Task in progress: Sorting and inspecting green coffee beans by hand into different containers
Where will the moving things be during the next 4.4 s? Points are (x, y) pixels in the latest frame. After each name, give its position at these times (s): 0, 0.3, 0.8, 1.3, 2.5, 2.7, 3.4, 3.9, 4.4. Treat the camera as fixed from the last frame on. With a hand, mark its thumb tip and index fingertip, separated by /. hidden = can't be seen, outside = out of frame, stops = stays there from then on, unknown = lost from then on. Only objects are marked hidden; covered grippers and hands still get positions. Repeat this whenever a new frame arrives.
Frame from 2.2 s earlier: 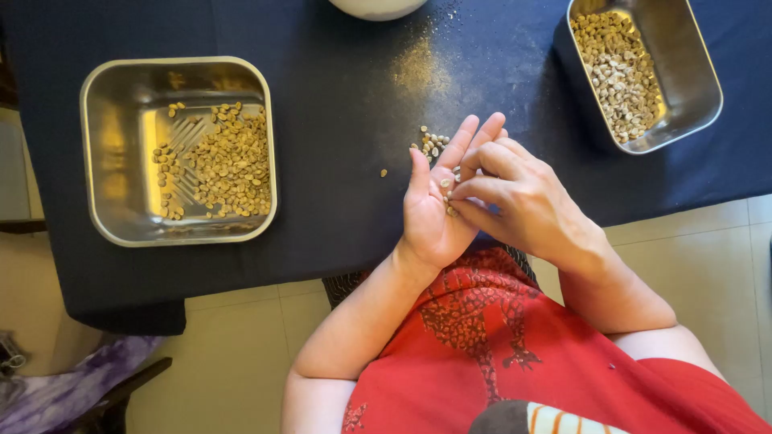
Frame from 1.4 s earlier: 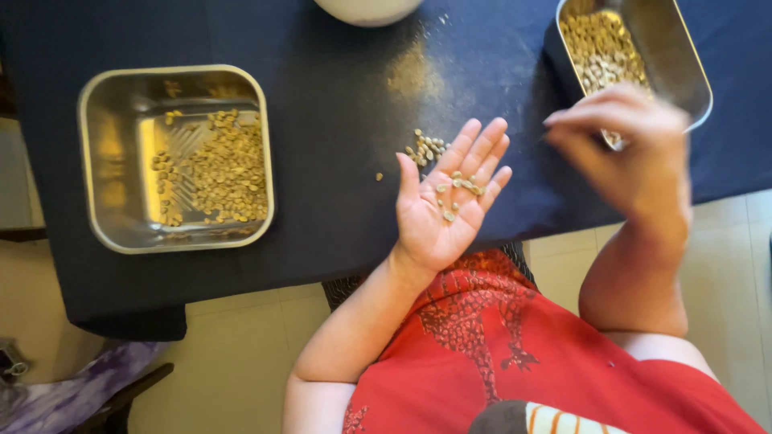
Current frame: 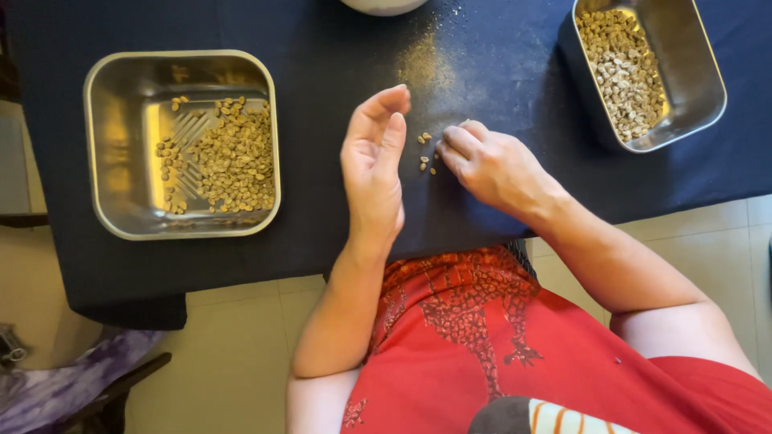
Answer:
small handful of green coffee beans: hidden hidden (399, 139) (417, 146) (444, 164) (445, 165) (444, 163) (450, 172) hidden
left hand: (397, 113)/(395, 90) (404, 116)/(417, 89) (383, 123)/(394, 94) (410, 147)/(416, 102) (385, 148)/(452, 116) (384, 149)/(451, 116) (389, 147)/(451, 118) (394, 151)/(456, 121) (217, 126)/(201, 86)
right hand: (451, 157)/(443, 149) (445, 131)/(439, 130) (471, 153)/(457, 132) (476, 146)/(465, 133) (472, 159)/(474, 146) (467, 164)/(466, 156) (478, 159)/(480, 158) (467, 165)/(471, 160) (479, 154)/(473, 139)

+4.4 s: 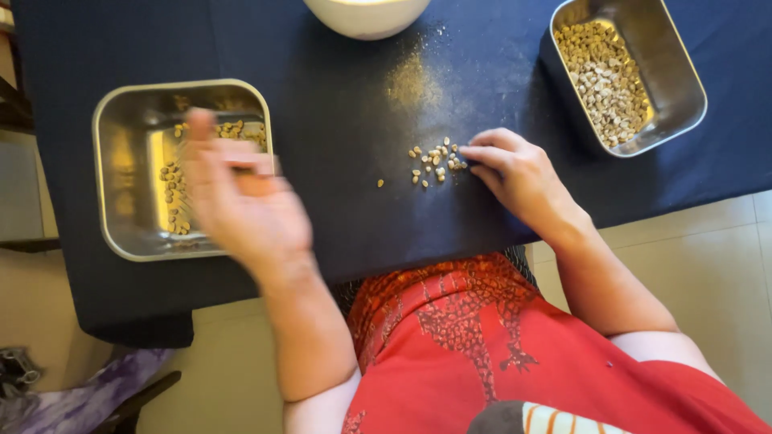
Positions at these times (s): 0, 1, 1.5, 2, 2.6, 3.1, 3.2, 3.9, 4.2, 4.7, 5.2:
small handful of green coffee beans: hidden hidden hidden hidden hidden (379, 165) (378, 164) (420, 174) (438, 180) (333, 165) hidden
left hand: (215, 152)/(200, 115) (427, 164)/(423, 142) (393, 158)/(387, 124) (394, 127)/(392, 97) (376, 153)/(363, 121) (361, 147)/(368, 120) (358, 147)/(368, 120) (371, 152)/(418, 126) (385, 152)/(442, 130) (290, 150)/(308, 111) (246, 153)/(163, 125)
right hand: (470, 165)/(462, 152) (444, 183)/(435, 148) (432, 167)/(421, 157) (436, 138)/(438, 140) (441, 144)/(427, 141) (451, 158)/(447, 159) (450, 147)/(451, 142) (462, 138)/(468, 133) (453, 161)/(453, 160) (471, 170)/(467, 163) (447, 172)/(407, 161)

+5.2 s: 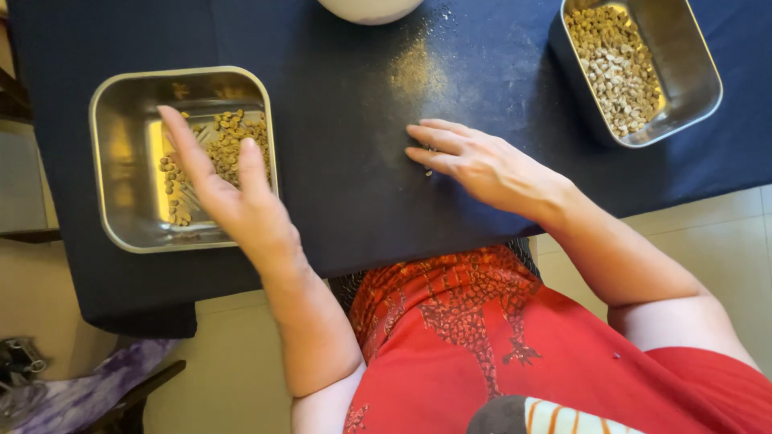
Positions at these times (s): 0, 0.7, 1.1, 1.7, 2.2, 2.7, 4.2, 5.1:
small handful of green coffee beans: hidden hidden hidden (379, 162) (420, 166) (430, 171) (446, 179) (400, 171)
left hand: (246, 143)/(160, 113) (413, 139)/(388, 102) (400, 137)/(413, 109) (400, 144)/(379, 111) (373, 148)/(417, 116) (378, 149)/(432, 120) (394, 158)/(444, 129) (360, 156)/(390, 127)
right hand: (451, 163)/(411, 151) (453, 165)/(446, 160) (442, 146)/(438, 151) (469, 167)/(450, 160) (470, 170)/(464, 163) (481, 152)/(484, 149) (444, 167)/(448, 169) (482, 167)/(477, 160)

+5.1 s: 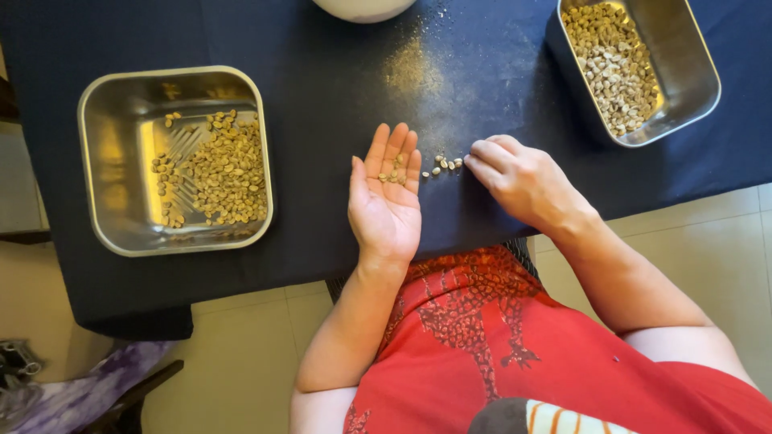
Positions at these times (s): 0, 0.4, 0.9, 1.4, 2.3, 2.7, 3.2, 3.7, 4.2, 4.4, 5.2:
small handful of green coffee beans: (393, 172) (401, 174) (404, 169) (384, 166) (400, 169) (414, 175) (397, 170) (399, 165) (404, 151) stops
left hand: (353, 158)/(384, 128) (363, 158)/(395, 129) (371, 151)/(400, 124) (349, 146)/(376, 119) (363, 148)/(394, 121) (379, 148)/(412, 123) (364, 149)/(393, 122) (359, 145)/(395, 117) (346, 133)/(404, 96) stops
right hand: (477, 168)/(471, 160) (479, 150)/(478, 149) (479, 137)/(462, 137) (446, 175)/(443, 160) (448, 168)/(450, 168) (444, 163)/(437, 169) (453, 169)/(453, 170) (463, 160)/(469, 161) (464, 161)/(468, 165) (459, 165)/(466, 161) (474, 157)/(475, 152)

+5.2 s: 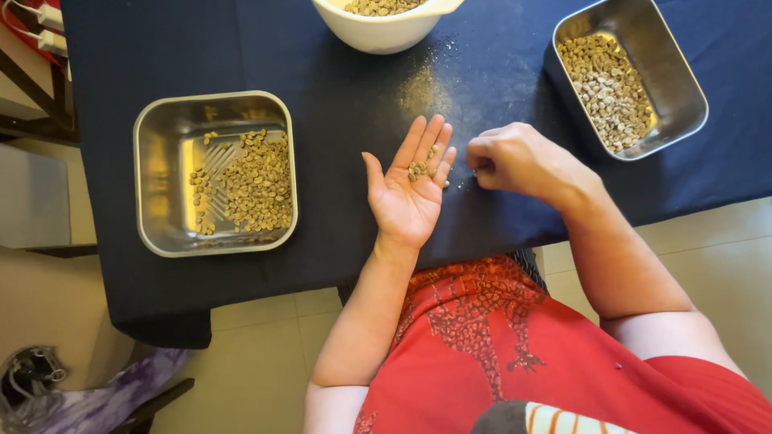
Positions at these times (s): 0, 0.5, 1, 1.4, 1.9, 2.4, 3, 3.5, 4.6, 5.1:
small handful of green coffee beans: (421, 166) (421, 169) (423, 171) (407, 170) (403, 172) (398, 171) (399, 171) (392, 173) (251, 169) (238, 169)
left hand: (362, 152)/(422, 120) (373, 150)/(424, 122) (383, 149)/(433, 123) (366, 153)/(408, 120) (362, 154)/(402, 121) (355, 155)/(395, 119) (354, 157)/(393, 120) (349, 159)/(383, 122) (220, 154)/(227, 156) (196, 168)/(201, 156)
right hand: (482, 174)/(483, 169) (442, 152)/(445, 149) (447, 158)/(457, 151) (628, 70)/(622, 71) (475, 174)/(481, 171) (444, 193)/(453, 181) (451, 187)/(461, 185) (443, 192)/(446, 191) (423, 123)/(430, 162) (425, 106)/(411, 143)

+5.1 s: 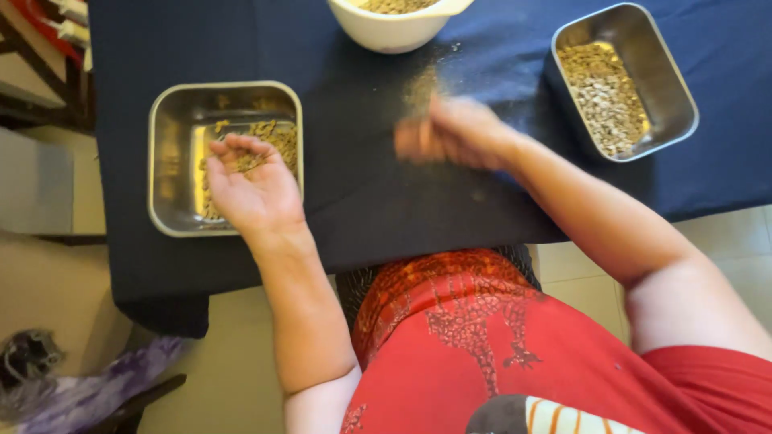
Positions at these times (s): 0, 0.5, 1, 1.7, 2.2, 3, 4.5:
white plastic bowl of coffee beans: (394, 18) (394, 18) (394, 18) (394, 18) (396, 17) (353, 27) (408, 46)
small handful of green coffee beans: (249, 160) (257, 160) (264, 156) hidden hidden hidden hidden
left hand: (208, 157)/(214, 146) (220, 154)/(225, 142) (229, 138)/(225, 116) (373, 125)/(360, 89) (396, 3)/(389, 23) (353, 70)/(357, 33) (408, 106)/(392, 63)
right hand: (432, 106)/(417, 141) (432, 47)/(417, 102) (456, 30)/(432, 81) (499, 63)/(484, 133) (509, 26)/(488, 97) (477, 159)/(479, 211) (428, 31)/(425, 4)

